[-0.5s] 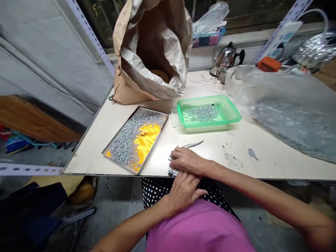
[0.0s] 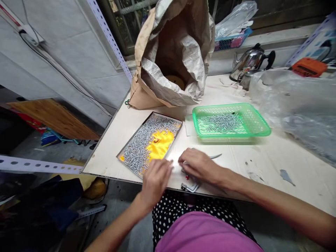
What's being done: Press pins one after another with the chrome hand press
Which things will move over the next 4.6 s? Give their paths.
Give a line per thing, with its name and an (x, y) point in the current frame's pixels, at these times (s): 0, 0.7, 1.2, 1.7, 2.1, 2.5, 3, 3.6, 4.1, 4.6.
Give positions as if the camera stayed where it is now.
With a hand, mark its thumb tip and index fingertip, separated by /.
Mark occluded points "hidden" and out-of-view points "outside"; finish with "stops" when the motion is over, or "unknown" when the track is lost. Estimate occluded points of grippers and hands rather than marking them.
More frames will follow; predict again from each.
chrome hand press: (192, 178) (194, 174) (202, 168) (204, 168) (204, 169) (205, 170) (204, 170) (213, 172) (218, 172) (217, 172)
small metal pin: hidden hidden (196, 171) (201, 177) (200, 179) (201, 182) (201, 184) hidden hidden hidden
left hand: (170, 168)/(173, 163) (164, 134)/(165, 135) (199, 173)/(193, 173) (204, 177)/(199, 180) (204, 179)/(198, 183) (206, 183)/(198, 187) (207, 183)/(199, 187) (215, 180)/(214, 165) (221, 180)/(217, 166) (223, 182)/(221, 166)
right hand: (183, 163)/(182, 165) (211, 183)/(208, 183) (224, 173)/(221, 176) (225, 174)/(222, 176) (225, 175)/(221, 176) (218, 180)/(212, 156) (220, 179)/(214, 154) (221, 178)/(221, 167) (230, 180)/(229, 171) (227, 182)/(227, 166)

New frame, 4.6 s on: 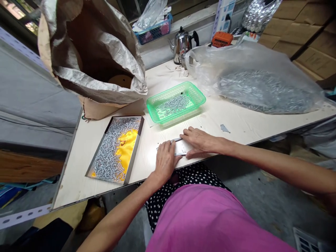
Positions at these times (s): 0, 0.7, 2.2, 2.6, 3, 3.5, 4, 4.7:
chrome hand press: (177, 149) (164, 159) (167, 157) stops
small metal pin: hidden hidden (136, 137) (160, 163) (162, 164) (161, 165) stops
left hand: (182, 155)/(177, 143) (199, 175)/(191, 160) (136, 142)/(138, 143) (165, 160)/(158, 170) (165, 163)/(158, 170) (166, 165)/(155, 172) (166, 167)/(157, 171) (163, 166)/(158, 171)
right hand: (186, 154)/(184, 141) (163, 160)/(163, 159) (180, 159)/(181, 160) (180, 160)/(182, 161) (180, 160)/(182, 160) (180, 159)/(181, 160) (182, 164)/(173, 140) (178, 159)/(171, 139)

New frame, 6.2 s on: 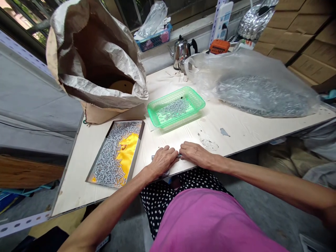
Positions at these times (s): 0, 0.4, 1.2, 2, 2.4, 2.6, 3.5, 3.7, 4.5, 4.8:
chrome hand press: (177, 156) (162, 161) (157, 166) (161, 163) (162, 162) (162, 161) (163, 161) (161, 161) stops
small metal pin: hidden hidden hidden hidden (134, 141) (149, 159) (156, 170) (157, 171) stops
left hand: (178, 159)/(175, 158) (189, 176)/(185, 160) (189, 201)/(186, 181) (128, 138)/(129, 139) (133, 142)/(134, 145) (147, 157)/(147, 160) (160, 170)/(154, 175) stops
right hand: (181, 156)/(184, 158) (181, 150)/(180, 147) (147, 173)/(150, 173) (175, 162)/(171, 163) (175, 167)/(170, 165) (174, 166)/(171, 164) (174, 166)/(171, 163) (169, 167)/(163, 163) (162, 172)/(156, 170) (162, 173)/(155, 171)

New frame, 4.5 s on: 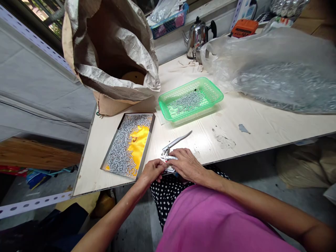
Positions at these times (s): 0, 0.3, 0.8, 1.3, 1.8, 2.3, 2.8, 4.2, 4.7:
chrome hand press: (170, 155) (170, 155) (172, 156) (172, 155) (172, 156) (173, 154) (180, 152) (172, 158) (171, 160)
left hand: (170, 165)/(165, 169) (169, 165)/(165, 168) (170, 166)/(165, 168) (170, 166)/(164, 169) (169, 165)/(164, 169) (173, 163)/(171, 154) (186, 158)/(184, 148) (204, 180)/(196, 160) (197, 172)/(195, 162)
right hand: (173, 166)/(167, 163) (173, 167)/(166, 165) (179, 158)/(173, 151) (194, 162)/(180, 136) (192, 158)/(182, 141) (190, 159)/(185, 147) (189, 156)/(186, 149) (165, 165)/(168, 164) (162, 161)/(165, 161)

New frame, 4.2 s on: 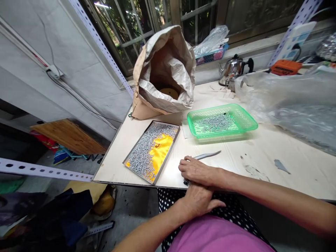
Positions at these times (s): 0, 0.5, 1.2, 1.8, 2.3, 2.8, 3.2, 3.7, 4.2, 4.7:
chrome hand press: (192, 172) (192, 173) (196, 169) (198, 165) (199, 166) (200, 166) (199, 168) (199, 168) (204, 169) (214, 169)
small metal pin: hidden hidden hidden hidden (191, 171) (192, 172) (192, 177) (192, 178) hidden hidden
left hand: (226, 208)/(219, 182) (219, 195)/(218, 184) (162, 138)/(162, 140) (161, 139)/(161, 142) (193, 170)/(188, 175) (196, 175)/(188, 177) (200, 181)/(187, 182) (199, 181)/(187, 183) (202, 175)/(199, 168) (213, 177)/(214, 162)
right hand: (185, 177)/(188, 177) (182, 172)/(185, 173) (213, 146)/(209, 143) (210, 176)/(209, 176) (211, 176)/(211, 175) (212, 175)/(211, 176) (211, 178)/(212, 178) (210, 181)/(204, 154) (209, 177)/(202, 154) (219, 178)/(217, 165)

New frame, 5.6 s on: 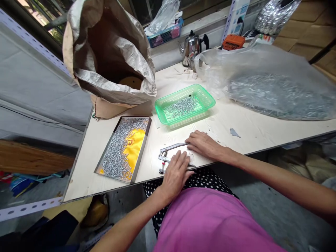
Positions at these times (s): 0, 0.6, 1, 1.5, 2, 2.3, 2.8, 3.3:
small metal pin: hidden hidden hidden hidden (164, 160) (164, 162) (165, 166) (165, 167)
left hand: (192, 172)/(190, 158) (198, 177)/(192, 164) (172, 160)/(174, 154) (132, 134)/(134, 137) (165, 158)/(162, 162) (167, 160)/(163, 165) (169, 165)/(162, 172) (167, 166)/(164, 170)
right hand: (187, 144)/(188, 143) (162, 166)/(165, 165) (157, 124)/(156, 126) (178, 160)/(176, 157) (183, 157)/(184, 159) (183, 158)/(184, 158) (184, 157)/(185, 160) (181, 153)/(181, 154)

